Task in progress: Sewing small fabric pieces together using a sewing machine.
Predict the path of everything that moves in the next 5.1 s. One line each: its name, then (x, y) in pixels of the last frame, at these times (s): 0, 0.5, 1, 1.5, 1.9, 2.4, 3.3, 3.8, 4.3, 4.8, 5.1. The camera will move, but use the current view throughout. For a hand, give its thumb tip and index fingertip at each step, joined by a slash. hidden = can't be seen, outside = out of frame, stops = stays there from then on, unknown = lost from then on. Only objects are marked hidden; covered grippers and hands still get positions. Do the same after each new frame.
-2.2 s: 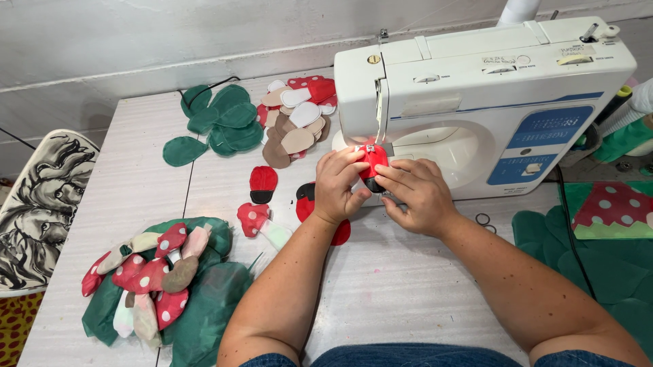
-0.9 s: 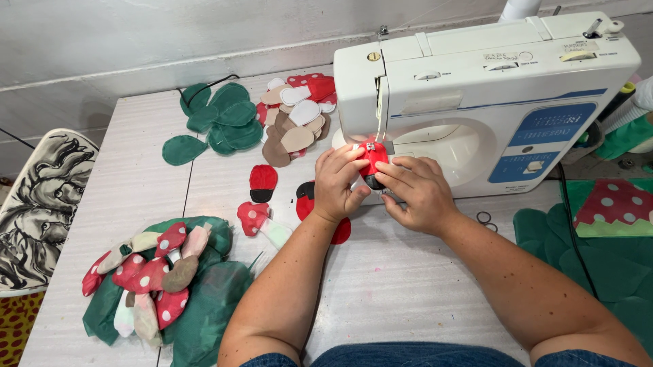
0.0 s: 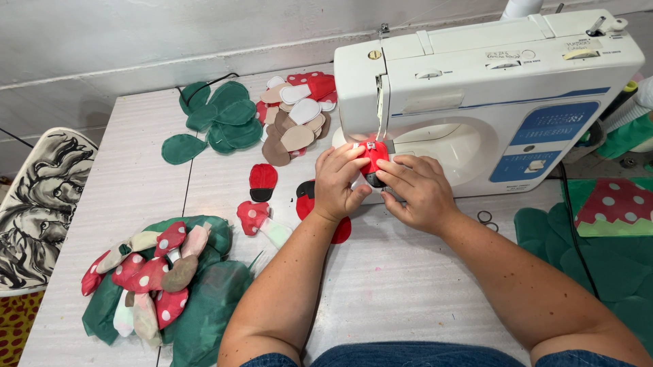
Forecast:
left hand: (371, 196)/(368, 161) (372, 196)/(368, 161) (371, 196)/(369, 161) (373, 198)/(369, 161) (376, 202)/(371, 168) (376, 202)/(371, 168) (383, 208)/(375, 172) (386, 210)/(377, 175) (386, 208)/(377, 174) stops
right hand: (383, 191)/(376, 173) (383, 191)/(376, 172) (382, 191)/(376, 172) (381, 190)/(376, 170) (378, 184)/(395, 166) (402, 176)/(405, 178) (401, 183)/(404, 174) (425, 176)/(432, 181) (439, 181)/(444, 184) (386, 185)/(381, 162) (383, 187)/(376, 168)

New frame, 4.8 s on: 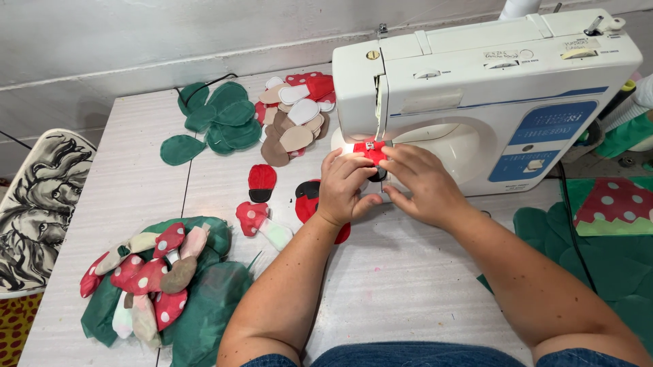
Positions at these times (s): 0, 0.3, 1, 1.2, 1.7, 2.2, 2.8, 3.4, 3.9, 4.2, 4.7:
left hand: (384, 207)/(374, 174) (384, 205)/(375, 173) (383, 204)/(374, 173) (384, 204)/(375, 173) (384, 203)/(374, 172) (383, 201)/(374, 171) (383, 199)/(373, 170) (380, 194)/(370, 168) (382, 200)/(370, 175) stops

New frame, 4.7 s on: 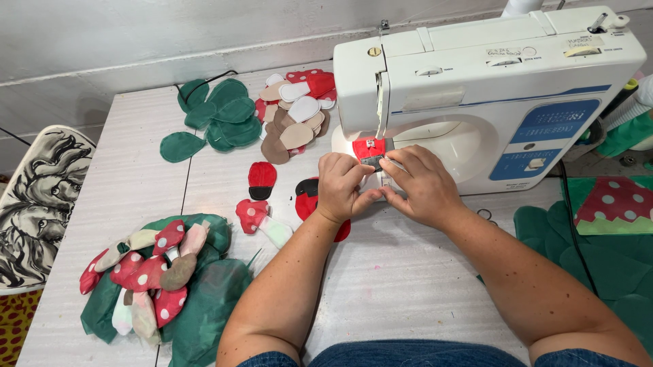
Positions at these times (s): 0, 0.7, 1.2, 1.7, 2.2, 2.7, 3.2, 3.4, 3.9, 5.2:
left hand: (381, 197)/(370, 173) (380, 196)/(370, 172) (380, 196)/(370, 171) (381, 195)/(370, 170) (367, 183)/(354, 144) (361, 181)/(362, 145) (361, 180)/(362, 145) (361, 180)/(362, 145) (363, 179)/(361, 144) (372, 181)/(363, 144)

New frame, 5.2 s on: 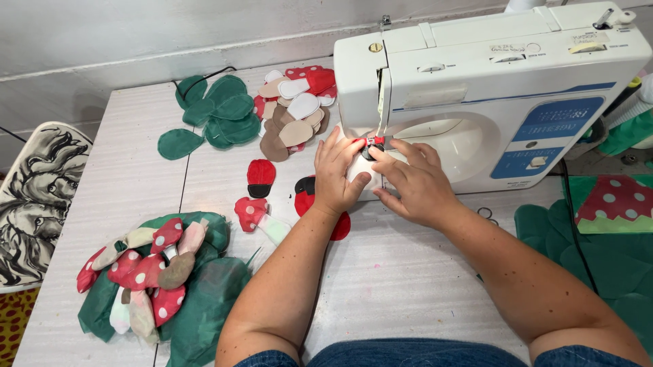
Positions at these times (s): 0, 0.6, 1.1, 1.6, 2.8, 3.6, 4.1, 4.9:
left hand: (372, 178)/(363, 140) (375, 179)/(365, 141) (376, 177)/(365, 140) (378, 178)/(366, 139) (394, 184)/(366, 143) (393, 181)/(365, 140) (395, 180)/(364, 141) (400, 181)/(364, 141)
right hand: (376, 187)/(375, 167) (375, 189)/(374, 171) (375, 189)/(375, 170) (375, 190)/(374, 166) (382, 193)/(384, 163) (383, 192)/(387, 161) (385, 190)/(389, 158) (390, 189)/(390, 156)

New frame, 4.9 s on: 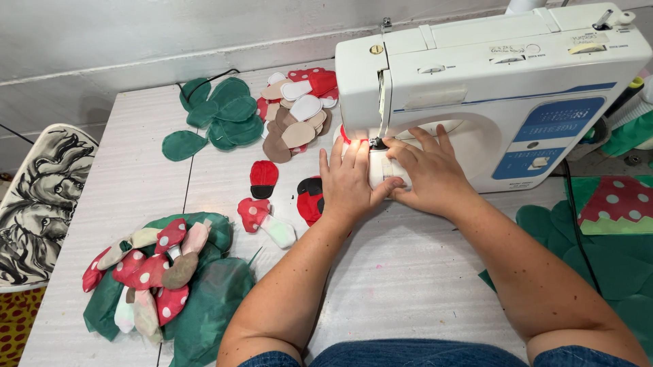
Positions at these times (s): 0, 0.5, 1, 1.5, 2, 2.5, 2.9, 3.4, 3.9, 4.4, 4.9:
left hand: (402, 183)/(366, 143) (400, 183)/(365, 144) (401, 185)/(365, 144) (400, 186)/(365, 143) (400, 184)/(366, 142) (395, 181)/(365, 142) (391, 178)/(365, 143) (389, 179)/(362, 143) (388, 180)/(365, 155) (388, 182)/(370, 159) (387, 181)/(369, 158)
right hand: (392, 191)/(391, 158) (393, 190)/(392, 157) (395, 188)/(392, 154) (392, 187)/(391, 151) (393, 186)/(392, 152) (382, 186)/(388, 157) (377, 186)/(387, 163) (380, 181)/(385, 166) (377, 186)/(381, 169) (382, 186)/(385, 161) (383, 181)/(390, 168)

